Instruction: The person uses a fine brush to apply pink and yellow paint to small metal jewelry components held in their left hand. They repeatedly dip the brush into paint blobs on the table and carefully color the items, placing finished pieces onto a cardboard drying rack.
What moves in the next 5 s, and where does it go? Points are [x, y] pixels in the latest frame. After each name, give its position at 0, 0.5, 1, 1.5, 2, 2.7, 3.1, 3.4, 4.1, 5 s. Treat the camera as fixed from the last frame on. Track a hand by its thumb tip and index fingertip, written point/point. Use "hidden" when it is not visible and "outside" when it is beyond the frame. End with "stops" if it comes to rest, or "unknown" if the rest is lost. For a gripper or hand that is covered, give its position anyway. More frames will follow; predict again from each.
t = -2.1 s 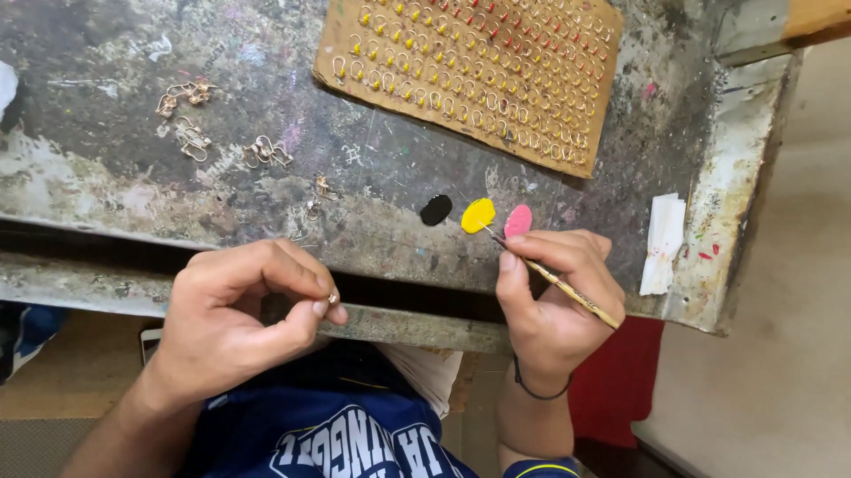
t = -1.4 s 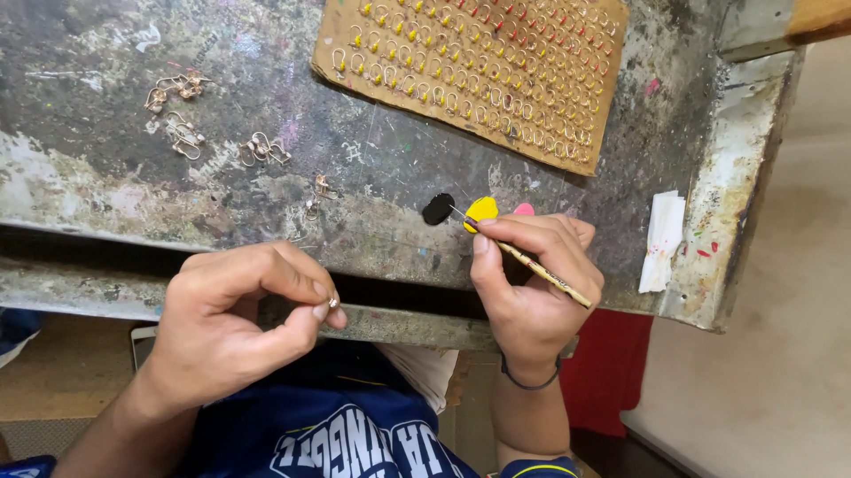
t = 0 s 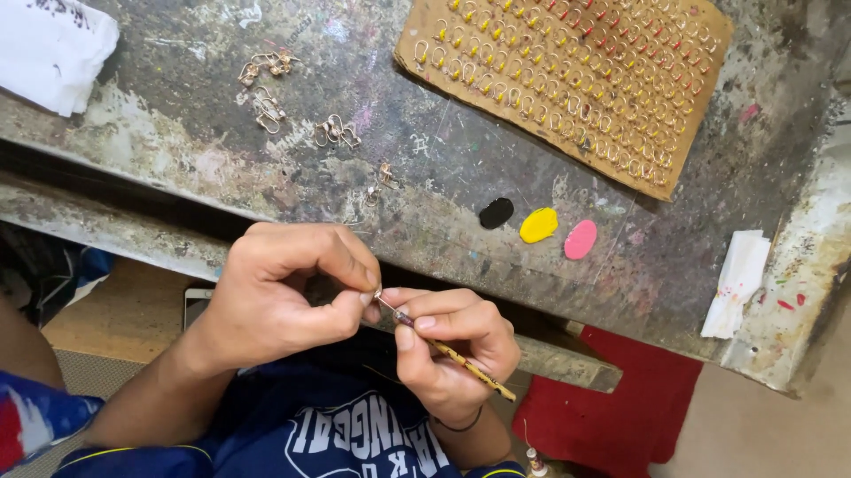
thin gold-handled paint brush: [449, 352] [448, 352] [447, 352] [724, 359] [718, 337] [629, 287] [625, 282] [627, 282] [466, 341] [461, 336]
left hand: [370, 287]/[358, 299] [369, 285]/[357, 300] [365, 289]/[356, 299] [372, 289]/[367, 285] [378, 285]/[372, 285] [379, 288]/[366, 296] [382, 289]/[367, 293] [379, 286]/[367, 291] [379, 285]/[362, 282] [380, 281]/[365, 282]
right hand: [398, 324]/[425, 331] [398, 325]/[423, 331] [397, 325]/[423, 329] [722, 307]/[728, 331] [714, 318]/[722, 321] [592, 251]/[595, 254] [592, 246]/[593, 249] [596, 250]/[600, 251] [418, 315]/[448, 323] [414, 312]/[440, 318]

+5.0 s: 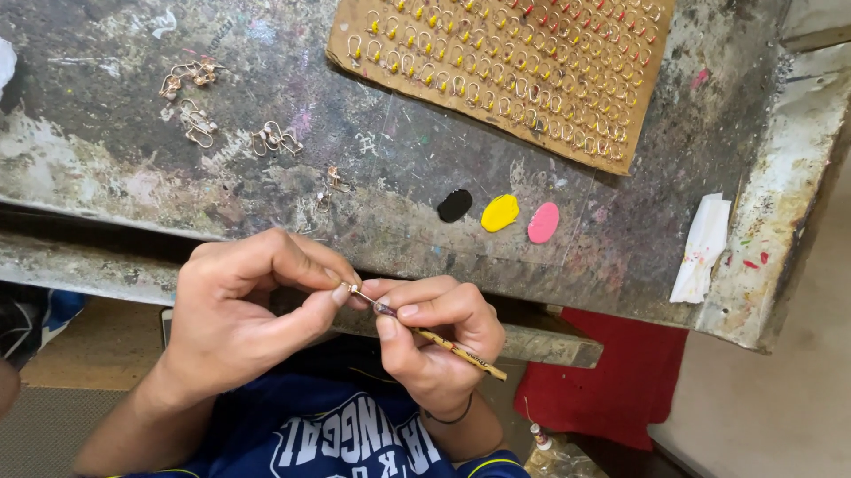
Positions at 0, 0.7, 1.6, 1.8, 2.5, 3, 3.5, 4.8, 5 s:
thin gold-handled paint brush: [433, 337] [434, 338] [435, 339] [433, 339] [549, 367] [692, 302] [653, 335] [614, 357] [469, 345]
left hand: [345, 291]/[329, 294] [343, 291]/[330, 294] [346, 296]/[337, 298] [346, 296]/[336, 299] [341, 295]/[328, 300] [349, 299]/[333, 301] [348, 298]/[333, 304] [352, 299]/[334, 305] [357, 297]/[348, 298]
right hand: [384, 318]/[410, 321] [383, 316]/[409, 321] [389, 319]/[412, 321] [385, 320]/[408, 324] [511, 324]/[540, 334] [690, 278]/[701, 274] [636, 308]/[625, 287] [594, 333]/[610, 330] [443, 332]/[449, 326]

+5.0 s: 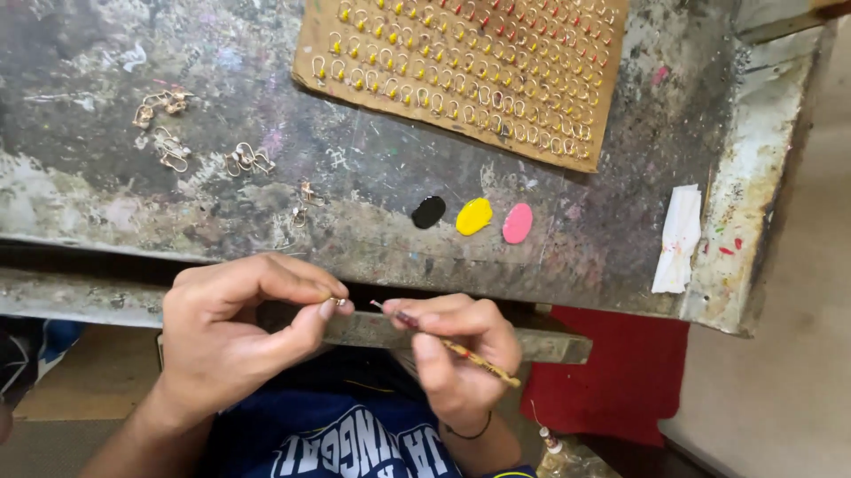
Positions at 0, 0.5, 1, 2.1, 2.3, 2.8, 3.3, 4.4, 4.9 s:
thin gold-handled paint brush: [448, 344] [417, 340] stops
right hand: [422, 332]/[428, 327] [381, 326]/[406, 328] [378, 324]/[400, 328] [377, 325]/[398, 328] [377, 325]/[398, 328] [378, 322]/[400, 327] [378, 325]/[400, 328] [378, 324]/[399, 327] [384, 325]/[402, 323]

